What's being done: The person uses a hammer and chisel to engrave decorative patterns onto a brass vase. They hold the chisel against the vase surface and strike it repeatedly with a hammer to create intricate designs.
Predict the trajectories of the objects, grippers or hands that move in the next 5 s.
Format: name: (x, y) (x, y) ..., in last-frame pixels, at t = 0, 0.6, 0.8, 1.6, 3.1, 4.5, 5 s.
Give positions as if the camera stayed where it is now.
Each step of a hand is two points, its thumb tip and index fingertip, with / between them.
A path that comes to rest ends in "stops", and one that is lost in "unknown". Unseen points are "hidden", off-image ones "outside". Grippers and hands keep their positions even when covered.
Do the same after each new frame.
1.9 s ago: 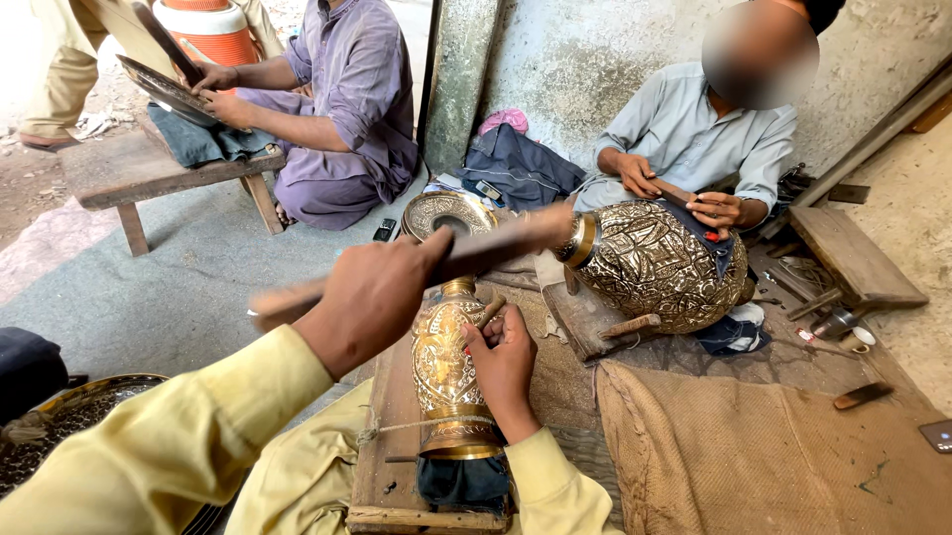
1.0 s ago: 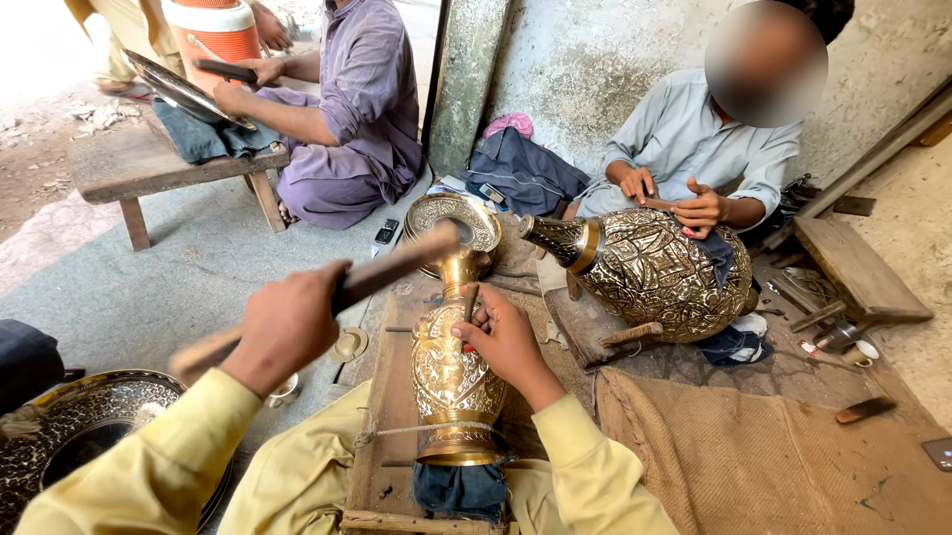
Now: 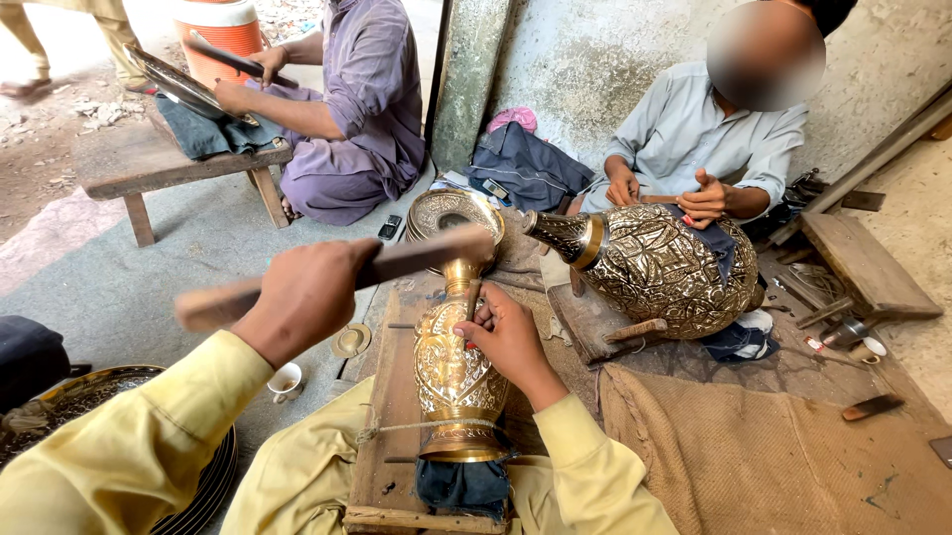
flat wooden mallet stick: (336, 276) (342, 286) (373, 256) (351, 274) (366, 257) (351, 254) (357, 247)
left hand: (347, 276)/(367, 265) (360, 277)/(381, 259) (357, 278)/(384, 256) (368, 272)/(388, 254) (373, 263)/(389, 253) (378, 250)/(395, 238) (379, 248)/(397, 242)

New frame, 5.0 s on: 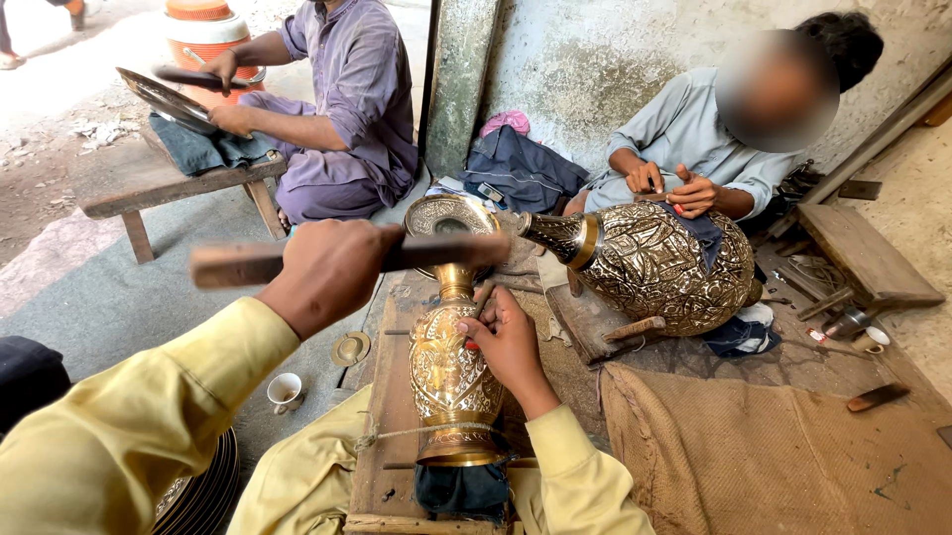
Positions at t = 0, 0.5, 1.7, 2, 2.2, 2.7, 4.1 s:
flat wooden mallet stick: (351, 257) (362, 255) (394, 247) (358, 262) (361, 265) (384, 275) (298, 366)
small metal chisel: (482, 303) (482, 305) (487, 305) (484, 307) (486, 306) (486, 308) (436, 320)
left hand: (373, 257)/(391, 250) (379, 256)/(393, 253) (388, 251)/(403, 245) (391, 258)/(404, 254) (393, 261)/(405, 257) (387, 273)/(408, 257) (305, 373)/(312, 314)
right hand: (459, 323)/(470, 299) (459, 326)/(471, 303) (465, 320)/(477, 296) (465, 322)/(478, 300) (466, 317)/(479, 301) (464, 323)/(478, 304) (434, 346)/(426, 315)

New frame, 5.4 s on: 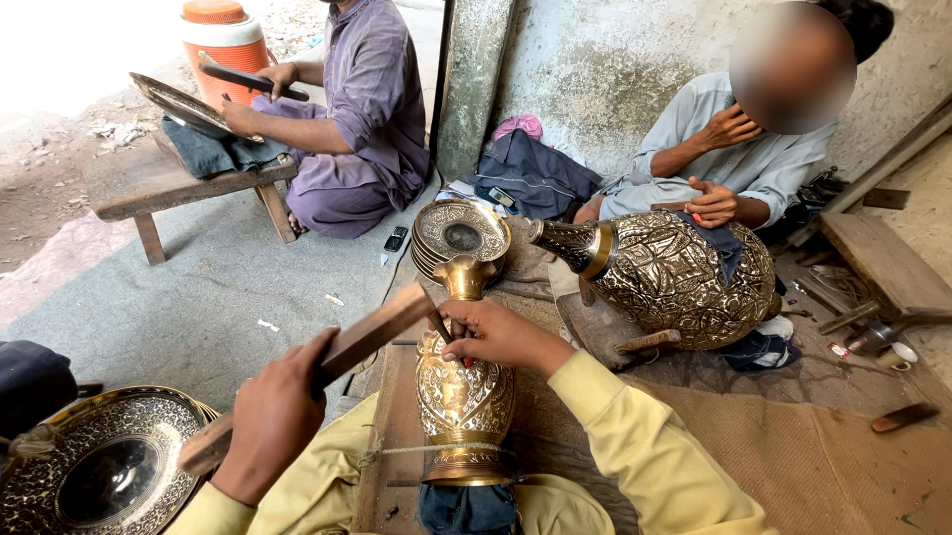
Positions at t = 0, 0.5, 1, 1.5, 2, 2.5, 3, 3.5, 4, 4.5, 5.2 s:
flat wooden mallet stick: (311, 374) (313, 374) (315, 370) (315, 364) (317, 356) (316, 371) (322, 362) (321, 358) (331, 395) (308, 398) (308, 344)
small metal chisel: (442, 328) (443, 329) (444, 328) (446, 328) (446, 326) (449, 327) (452, 328) (457, 324) (473, 304) (444, 322) (449, 319)
left hand: (319, 383)/(324, 324) (322, 381)/(324, 325) (326, 382)/(327, 321) (323, 381)/(328, 321) (323, 377)/(323, 317) (320, 374)/(330, 320) (324, 372)/(336, 315) (329, 366)/(340, 308) (332, 402)/(350, 357) (317, 383)/(339, 350) (312, 352)/(333, 304)
right hand: (441, 358)/(443, 333) (444, 359)/(443, 330) (445, 358)/(442, 329) (448, 357)/(447, 328) (449, 354)/(453, 332) (450, 353)/(455, 332) (451, 352)/(454, 332) (455, 349)/(449, 330) (461, 330)/(461, 308) (443, 346)/(428, 310) (442, 347)/(448, 321)

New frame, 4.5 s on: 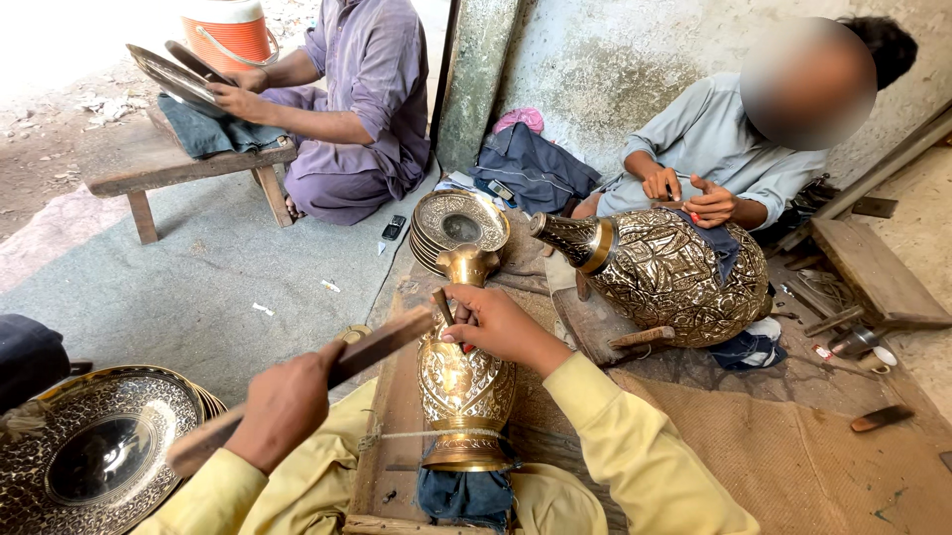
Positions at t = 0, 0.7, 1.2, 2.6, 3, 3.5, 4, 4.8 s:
flat wooden mallet stick: (306, 385) (309, 330) (316, 318) (337, 285) (336, 276) (342, 276) (346, 273) (326, 280)
small metal chisel: (446, 312) (451, 310) (453, 307) (460, 303) (463, 302) (466, 303) stops
left hand: (316, 370)/(339, 338) (313, 338)/(336, 290) (316, 324)/(342, 275) (330, 308)/(353, 260) (331, 299)/(356, 255) (338, 294)/(358, 262) (337, 293)/(363, 254) (344, 280)/(373, 249)
right hand: (445, 336)/(430, 300) (443, 337)/(451, 311) (446, 332)/(448, 302) (453, 327)/(456, 302) (453, 327)/(458, 302) (455, 326)/(461, 308) (457, 325)/(459, 298) (457, 325)/(462, 295)

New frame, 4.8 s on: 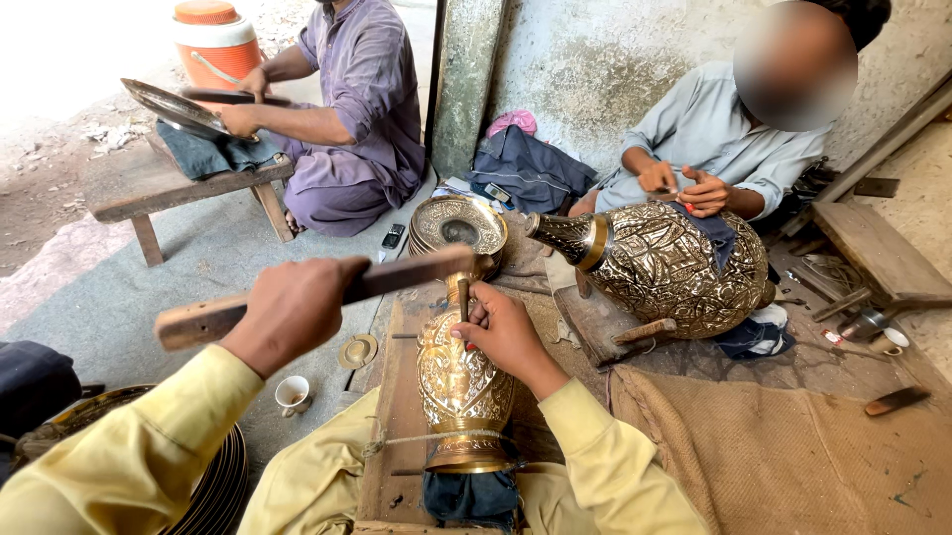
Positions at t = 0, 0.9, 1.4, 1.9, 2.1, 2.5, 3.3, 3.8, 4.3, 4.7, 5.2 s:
flat wooden mallet stick: (318, 293) (330, 288) (356, 262) (361, 252) (361, 247) (330, 272) (346, 261) (360, 253) (375, 247) (356, 255) (360, 253)
small metal chisel: (464, 303) (468, 303) (471, 300) (474, 298) (475, 298) (476, 303) (479, 300) (483, 300) (487, 302) stops
left hand: (335, 292)/(363, 260) (337, 286)/(361, 266) (348, 278)/(366, 253) (354, 269)/(373, 243) (355, 267)/(375, 247) (360, 264)/(376, 255) (367, 258)/(383, 252) (375, 255)/(393, 248) (382, 254)/(397, 245) (386, 255)/(400, 247) (389, 252)/(401, 248)
right hand: (452, 329)/(455, 300) (454, 328)/(465, 310) (457, 326)/(469, 307) (459, 323)/(469, 304) (460, 323)/(466, 302) (460, 325)/(468, 303) (462, 324)/(472, 304) (465, 324)/(475, 306) stops

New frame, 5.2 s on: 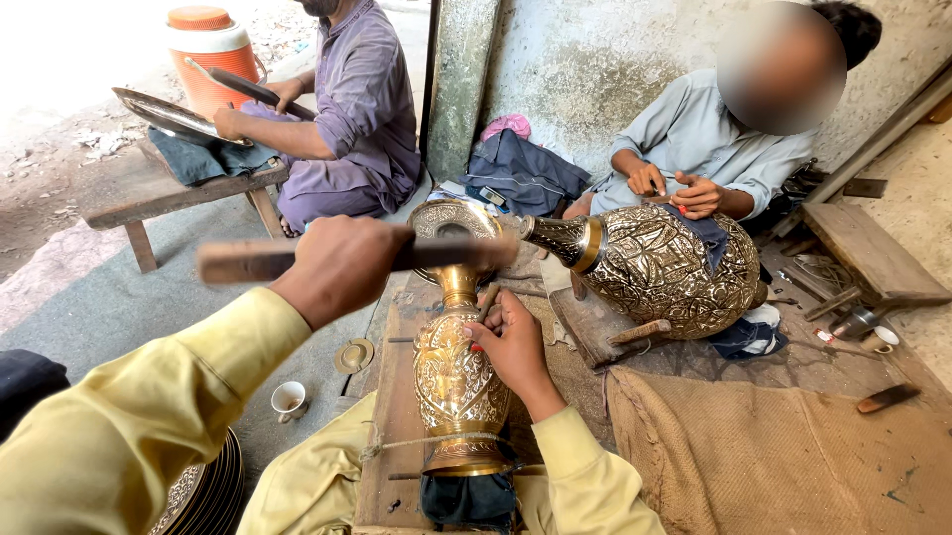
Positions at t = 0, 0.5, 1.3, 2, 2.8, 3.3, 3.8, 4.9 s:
flat wooden mallet stick: (357, 257) (363, 251) (385, 243) (400, 238) (377, 245) (395, 240) (411, 237) (401, 235)
left hand: (386, 255)/(397, 252) (389, 254)/(402, 249) (390, 251)/(404, 244) (401, 248)/(414, 238) (413, 244)/(421, 240) (425, 246)/(435, 239) (435, 246)/(442, 243) (450, 244)/(446, 243)
right hand: (465, 327)/(476, 306) (468, 324)/(477, 303) (469, 324)/(480, 305) (471, 322)/(483, 305) (471, 324)/(486, 310) (477, 321)/(491, 303) stops

